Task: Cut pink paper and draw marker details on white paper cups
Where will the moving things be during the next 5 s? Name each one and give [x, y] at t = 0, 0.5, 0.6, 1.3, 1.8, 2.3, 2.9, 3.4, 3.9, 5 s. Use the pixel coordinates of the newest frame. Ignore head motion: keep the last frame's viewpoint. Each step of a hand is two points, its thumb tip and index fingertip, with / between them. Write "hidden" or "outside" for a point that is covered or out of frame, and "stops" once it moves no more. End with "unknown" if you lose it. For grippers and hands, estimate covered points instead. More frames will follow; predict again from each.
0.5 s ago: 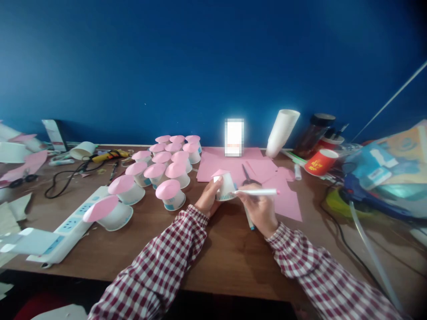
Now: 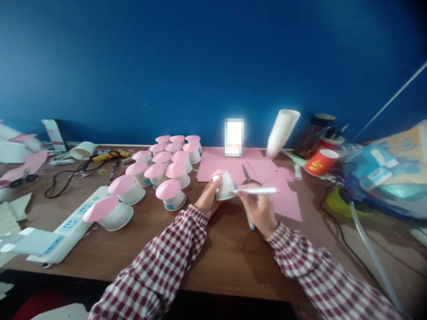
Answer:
white paper cup with pink paper top: [225, 185] [225, 185] [225, 185] [224, 186] [225, 185] [229, 202] [140, 225] [138, 231] [136, 214] [143, 197]
white marker with pink end: [258, 190] [257, 190] [257, 190] [256, 195] [267, 183] [269, 180] [265, 182] stops
left hand: [221, 175]/[228, 176] [222, 175]/[228, 177] [222, 176]/[228, 178] [223, 175]/[229, 177] [221, 176]/[228, 175] [224, 193]/[233, 184] [145, 226]/[135, 217] [145, 251]/[122, 243] [145, 240]/[144, 225] unknown
right hand: [239, 190]/[239, 191] [239, 189]/[239, 190] [238, 190]/[239, 190] [237, 192]/[236, 192] [254, 177]/[248, 187] [255, 174]/[253, 187] [250, 180]/[248, 188] stops

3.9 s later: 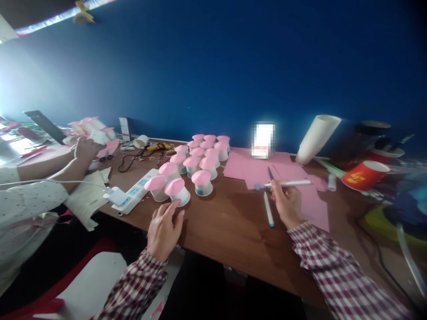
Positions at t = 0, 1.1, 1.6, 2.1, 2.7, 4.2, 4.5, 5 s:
white paper cup with pink paper top: [177, 191] [182, 180] stops
white paper cup with pink paper top: [179, 162] [179, 162] [179, 162] [179, 162] [179, 158] [258, 181] [257, 180] [252, 176]
right hand: [273, 180]/[271, 188] [272, 180]/[271, 189] [272, 179]/[271, 190] [269, 180]/[268, 188] [268, 180]/[268, 187] [281, 177]/[276, 174] stops

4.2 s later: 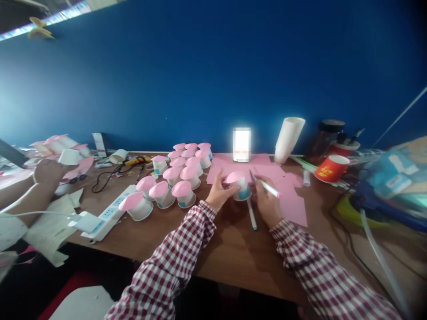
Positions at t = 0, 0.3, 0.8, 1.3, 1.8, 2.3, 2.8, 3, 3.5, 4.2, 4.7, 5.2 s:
white paper cup with pink paper top: [238, 186] [237, 184] [231, 181] stops
white marker with pink end: [268, 187] [267, 188] [265, 188] [269, 187] [265, 189] [263, 190] [257, 195] [256, 195] stops
left hand: [240, 187]/[225, 168] [241, 187]/[237, 177] [231, 180]/[230, 174] [225, 177]/[227, 175] [225, 178]/[230, 177] [227, 179]/[234, 177] [227, 176]/[234, 174] [228, 177]/[236, 175] [231, 180]/[234, 178] stops
right hand: [257, 180]/[254, 177] [255, 180]/[253, 177] [254, 183]/[251, 178] [253, 183]/[253, 184] [251, 184]/[251, 186] [249, 186]/[248, 187] [244, 187]/[249, 179] [242, 187]/[248, 179] [241, 190]/[245, 182] stops

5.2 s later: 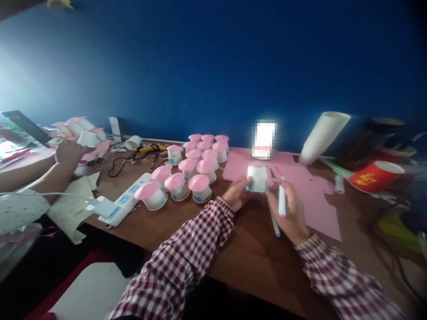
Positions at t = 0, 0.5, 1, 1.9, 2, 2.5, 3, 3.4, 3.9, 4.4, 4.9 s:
white marker with pink end: [282, 199] [291, 197] [295, 198] [291, 197] [291, 197] [289, 198] [287, 200] [286, 200] [284, 203] [297, 194] [291, 197]
right hand: [267, 191]/[273, 181] [282, 188]/[277, 183] [277, 192]/[275, 189] [273, 193]/[272, 192] [273, 193]/[272, 193] [271, 193]/[269, 190] [269, 193]/[267, 191] [270, 193]/[268, 191] [269, 193]/[265, 193] [277, 190]/[274, 190] [272, 192]/[270, 190]

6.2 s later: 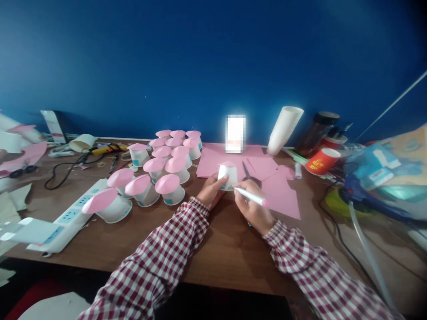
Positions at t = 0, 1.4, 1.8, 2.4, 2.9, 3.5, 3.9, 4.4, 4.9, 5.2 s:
white marker with pink end: [252, 196] [263, 185] [258, 189] [258, 189] [255, 190] [255, 191] [254, 192] [257, 190] stops
right hand: [236, 189]/[234, 189] [244, 183]/[243, 182] [240, 186]/[240, 186] [240, 185]/[240, 186] [239, 187]/[237, 186] [236, 187]/[237, 188] [238, 186]/[237, 186] [240, 186]/[241, 186] stops

